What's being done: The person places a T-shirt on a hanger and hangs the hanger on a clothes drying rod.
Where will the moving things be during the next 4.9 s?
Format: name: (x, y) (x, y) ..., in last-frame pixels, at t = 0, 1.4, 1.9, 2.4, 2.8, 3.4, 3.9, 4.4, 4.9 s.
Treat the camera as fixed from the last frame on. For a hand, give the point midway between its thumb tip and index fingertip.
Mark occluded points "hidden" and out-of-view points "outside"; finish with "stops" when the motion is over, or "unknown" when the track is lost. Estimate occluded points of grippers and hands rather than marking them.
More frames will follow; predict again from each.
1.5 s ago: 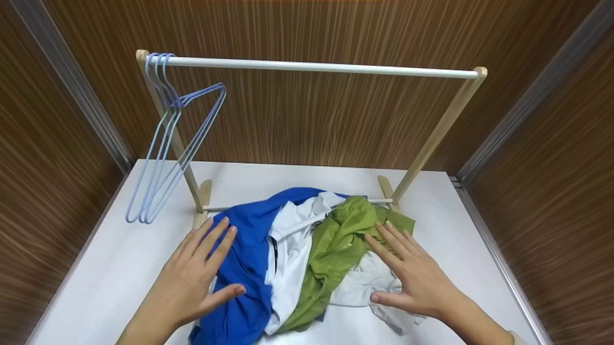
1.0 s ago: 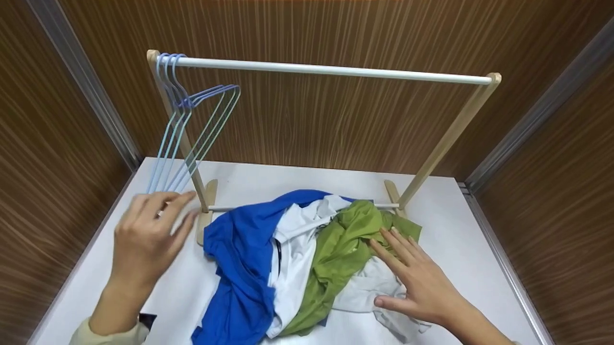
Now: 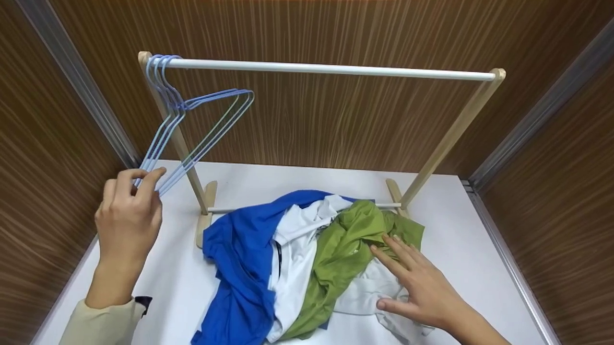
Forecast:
light blue wire hanger: (190, 132) (212, 129) (253, 159) (274, 183) (292, 213) (316, 232) (316, 234) (317, 244) (317, 248)
left hand: (163, 177) (162, 182) (209, 211) (232, 235) (248, 255) (261, 276) (261, 281) (262, 288) (262, 291)
right hand: (382, 273) (380, 272) (380, 266) (386, 250) (378, 235) (382, 221) (379, 223) (382, 218) (381, 219)

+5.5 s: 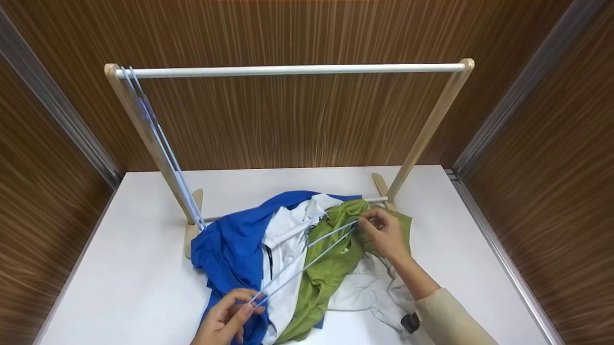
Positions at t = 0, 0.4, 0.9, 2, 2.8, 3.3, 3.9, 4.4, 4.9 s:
light blue wire hanger: (309, 253) (310, 254) (314, 257) (324, 256) (328, 253) (337, 252) (340, 249) (345, 247) (351, 244)
left hand: (257, 299) (262, 299) (272, 298) (282, 298) (288, 295) (288, 281) (318, 269) (324, 268) (323, 277)
right hand: (367, 216) (366, 219) (359, 224) (344, 240) (335, 244) (350, 236) (357, 226) (361, 222) (371, 216)

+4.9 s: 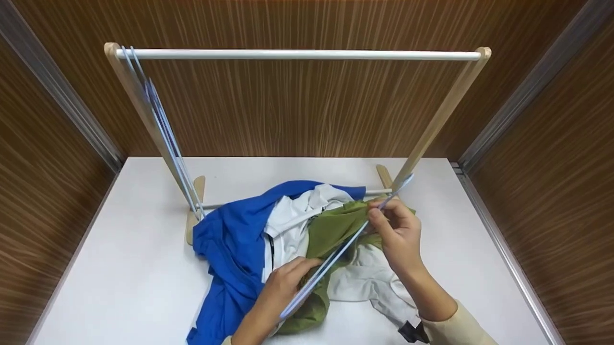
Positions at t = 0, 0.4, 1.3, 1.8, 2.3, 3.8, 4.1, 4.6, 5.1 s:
light blue wire hanger: (355, 237) (358, 235) (364, 228) (367, 226) (368, 227) (340, 241) stops
left hand: (325, 268) (318, 280) (306, 286) (303, 288) (301, 286) (331, 245) (331, 239) (334, 249) (337, 247)
right hand: (376, 208) (379, 206) (392, 199) (394, 198) (395, 199) (354, 226) (353, 228) (353, 228) (344, 234)

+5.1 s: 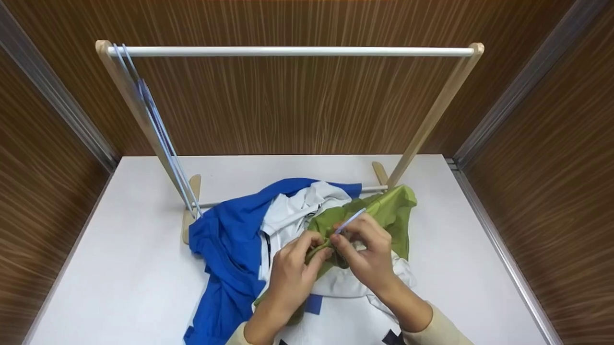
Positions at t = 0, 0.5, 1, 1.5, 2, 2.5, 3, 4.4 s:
light blue wire hanger: (337, 234) (327, 235) (326, 240) (322, 241) (320, 241) (329, 241) (344, 234) (352, 222)
green T-shirt: (341, 235) (341, 236) (342, 240) (344, 239) (345, 240) (344, 242) (348, 243) (355, 234)
left hand: (333, 244) (330, 238) (328, 243) (325, 244) (323, 245) (332, 247) (327, 243) (316, 252)
right hand: (339, 231) (349, 230) (367, 214) (384, 204) (399, 196) (365, 222) (370, 218) (405, 196)

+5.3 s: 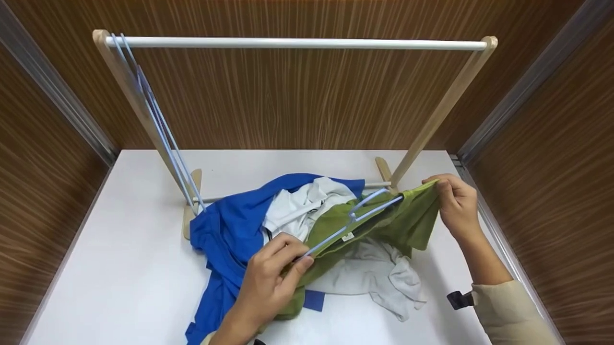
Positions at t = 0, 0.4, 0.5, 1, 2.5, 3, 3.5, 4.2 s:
light blue wire hanger: (353, 225) (351, 224) (350, 223) (360, 217) (386, 196) (390, 178) (403, 140) hidden
green T-shirt: (363, 232) (361, 232) (361, 232) (364, 232) (374, 228) (379, 222) (390, 206) hidden
left hand: (318, 255) (316, 255) (316, 254) (318, 252) (313, 275) (327, 255) (367, 231) unknown
right hand: (437, 179) (441, 170) (435, 174) (424, 188) (442, 171) (446, 155) (433, 151) unknown

